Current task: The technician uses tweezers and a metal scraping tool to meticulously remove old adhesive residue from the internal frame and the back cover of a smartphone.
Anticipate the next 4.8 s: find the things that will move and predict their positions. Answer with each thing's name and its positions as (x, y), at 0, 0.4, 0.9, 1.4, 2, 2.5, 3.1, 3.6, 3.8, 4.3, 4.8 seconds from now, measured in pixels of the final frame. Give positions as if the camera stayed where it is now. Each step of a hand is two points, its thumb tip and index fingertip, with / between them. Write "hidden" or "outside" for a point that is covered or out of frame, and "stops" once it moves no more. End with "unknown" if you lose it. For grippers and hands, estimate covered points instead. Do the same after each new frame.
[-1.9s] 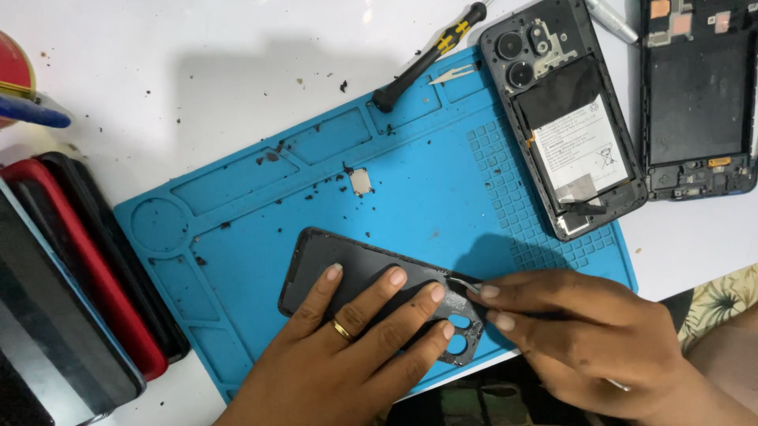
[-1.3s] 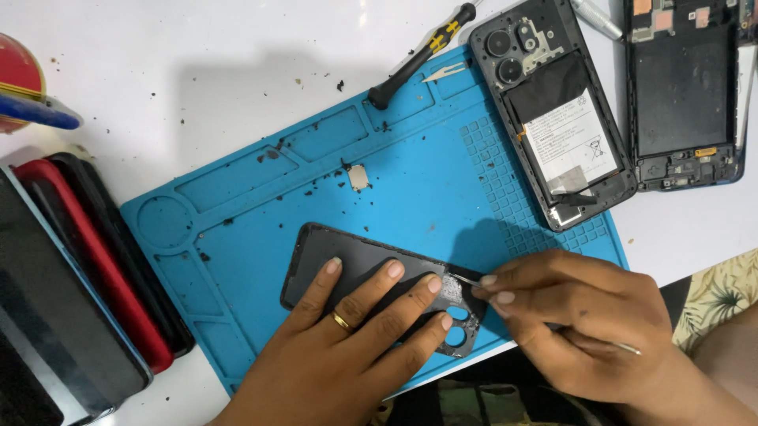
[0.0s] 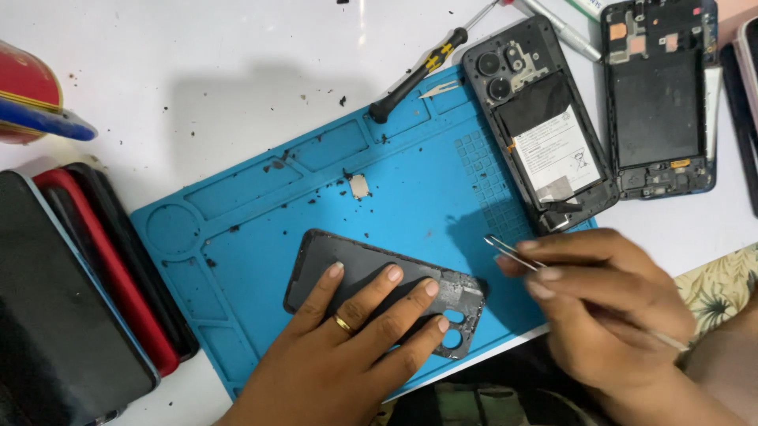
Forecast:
curved metal tweezers: (583, 293) (539, 328) (527, 404) (621, 306) (555, 321) (581, 333) (572, 330) (537, 320) (547, 311) (537, 320) (544, 321)
left hand: (405, 362)/(439, 330) (413, 359)/(423, 330) (442, 408)/(431, 392) (349, 321)/(340, 320) (418, 366)/(434, 310) stops
right hand: (534, 280)/(536, 279) (502, 338)/(523, 324) outside/(510, 404) (591, 298)/(623, 285) (517, 323)/(528, 319) (552, 349)/(548, 332) (542, 343)/(548, 320) (507, 318)/(509, 318) (539, 345)/(513, 326) (506, 317)/(488, 310) (509, 313)/(496, 302)

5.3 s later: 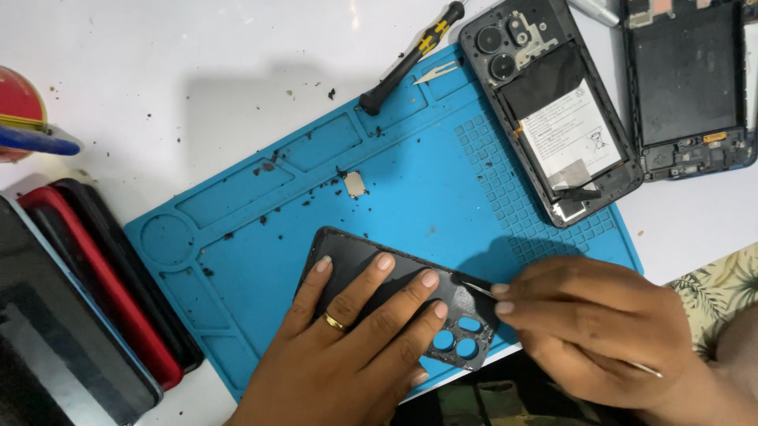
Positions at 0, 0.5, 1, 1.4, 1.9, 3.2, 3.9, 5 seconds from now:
curved metal tweezers: (560, 329) (557, 325) (564, 325) (595, 304) (558, 312) (637, 312) (533, 410) (562, 316)
left hand: (419, 370)/(441, 312) (420, 371)/(439, 312) (419, 368)/(440, 313) (419, 368)/(437, 313) (420, 370)/(440, 313) (420, 373)/(438, 316) (427, 402)/(416, 405) (434, 380)/(444, 318)
right hand: (520, 322)/(502, 310) (516, 312)/(500, 308) (524, 313)/(500, 310) (542, 301)/(530, 292) (517, 318)/(526, 310) (588, 291)/(584, 275) (507, 413)/(501, 382) (521, 315)/(515, 309)

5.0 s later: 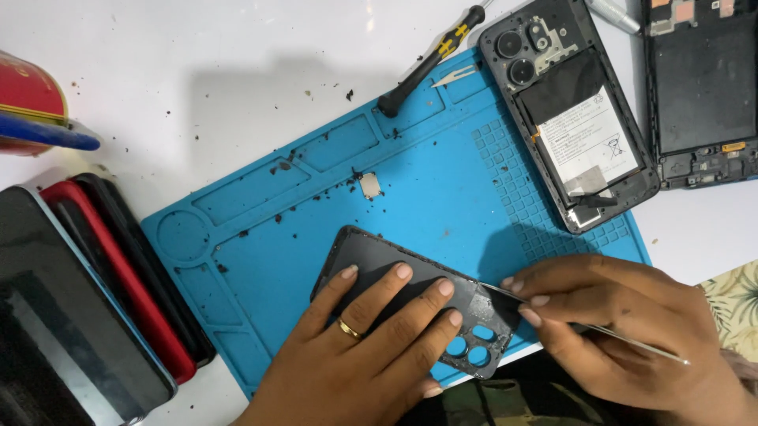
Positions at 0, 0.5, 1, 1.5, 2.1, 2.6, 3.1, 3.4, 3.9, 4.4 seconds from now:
dark gray phone back cover: (416, 302) (414, 300) (414, 299) (414, 300) (413, 309) (423, 307) (484, 360) (477, 321) (434, 384) (416, 383)
curved metal tweezers: (583, 322) (578, 317) (565, 323) (555, 323) (536, 269) (507, 255) stops
left hand: (447, 380)/(457, 319) (442, 377)/(456, 318) (441, 373)/(457, 321) (435, 381)/(456, 319) (439, 371)/(451, 329) (435, 367)/(435, 285) (395, 389)/(428, 341) (399, 364)/(412, 301) (403, 346)/(437, 333) (383, 344)/(403, 347)
right hand: (536, 318)/(530, 313) (530, 316)/(524, 315) (526, 322)/(510, 317) (502, 316)/(487, 310) (507, 261)/(521, 211) (476, 387)/(503, 285) (545, 254)/(521, 213) (556, 235)/(554, 199) (465, 323)/(446, 275) (439, 338)/(423, 278)

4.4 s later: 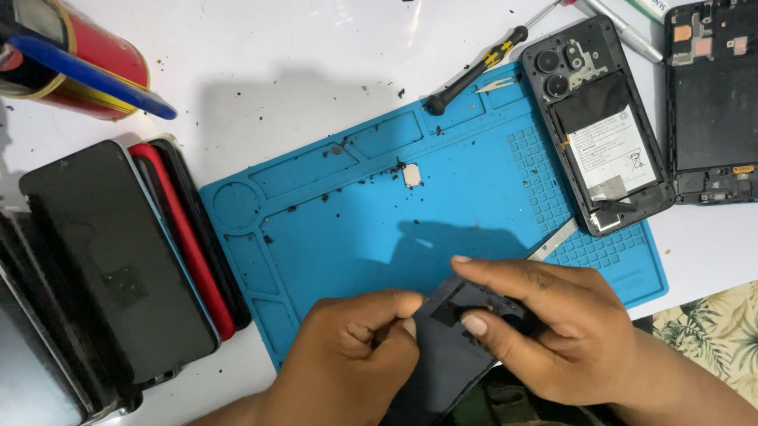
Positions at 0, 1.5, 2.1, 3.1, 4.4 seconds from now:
dark gray phone back cover: (444, 361) (583, 185) (565, 192) (548, 230) (545, 224)
left hand: (409, 328)/(428, 333) (520, 189)/(529, 146) (495, 194)/(508, 207) (489, 176)/(492, 204) (494, 167)/(524, 170)
right hand: (472, 317)/(462, 260) (606, 75)/(605, 36) (577, 114)/(582, 75) (541, 149)/(532, 128) (536, 144)/(529, 123)

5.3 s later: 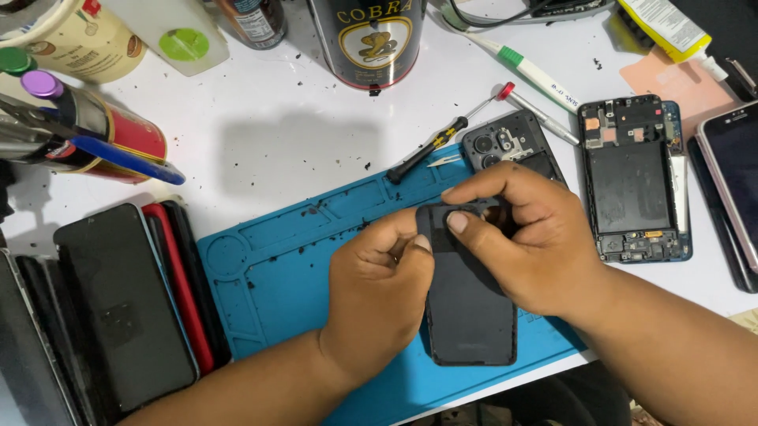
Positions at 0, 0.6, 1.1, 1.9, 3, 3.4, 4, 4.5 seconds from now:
dark gray phone back cover: (469, 283) (478, 259) (481, 250) (478, 254) (478, 262) (480, 258) (480, 255) (483, 247)
left hand: (423, 238)/(451, 216) (435, 246)/(460, 219) (436, 253)/(436, 203) (436, 243)/(461, 204) (437, 241)/(449, 234) (438, 240)/(454, 237) (439, 242)/(460, 215) (435, 247)/(445, 203)
right hand: (458, 214)/(453, 198) (486, 194)/(495, 179) (490, 180)/(502, 165) (488, 185)/(497, 169) (482, 185)/(485, 172) (486, 184)/(487, 169) (487, 183)/(492, 167) (492, 176)/(502, 160)

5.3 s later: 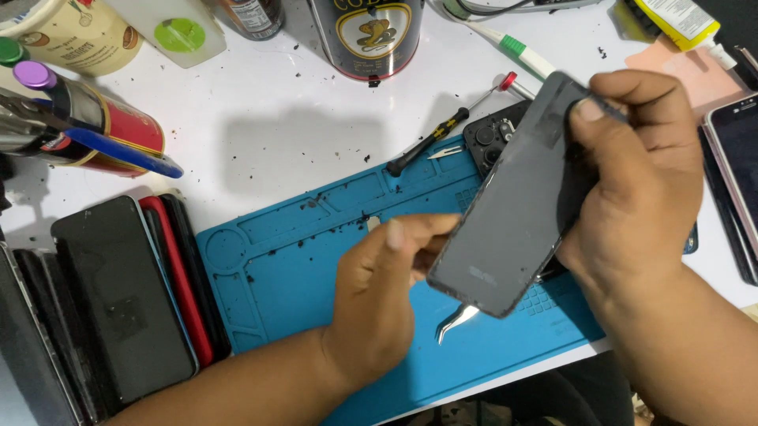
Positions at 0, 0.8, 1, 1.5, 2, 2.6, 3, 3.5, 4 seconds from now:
dark gray phone back cover: (525, 195) (521, 211) (405, 170) (380, 157) (417, 194) (400, 193) stops
curved metal tweezers: (468, 311) (468, 311) (468, 311) (484, 319) (482, 388) (528, 304) (570, 307) (509, 376) (499, 367)
left hand: (397, 237)/(449, 221) (472, 265)/(489, 229) (389, 210)/(389, 163) (396, 200)/(382, 142) (373, 210)/(431, 152) (369, 201)/(455, 161) (358, 211)/(438, 137) (351, 204)/(425, 133) (355, 209)/(437, 142)
right hand: (588, 109)/(607, 92) (559, 124)/(584, 92) (618, 109)/(559, 70) (476, 324)/(472, 323) (483, 385)/(460, 381) (532, 309)/(569, 282) (618, 296)/(608, 275) (512, 381)/(506, 351) (489, 359)/(498, 355)

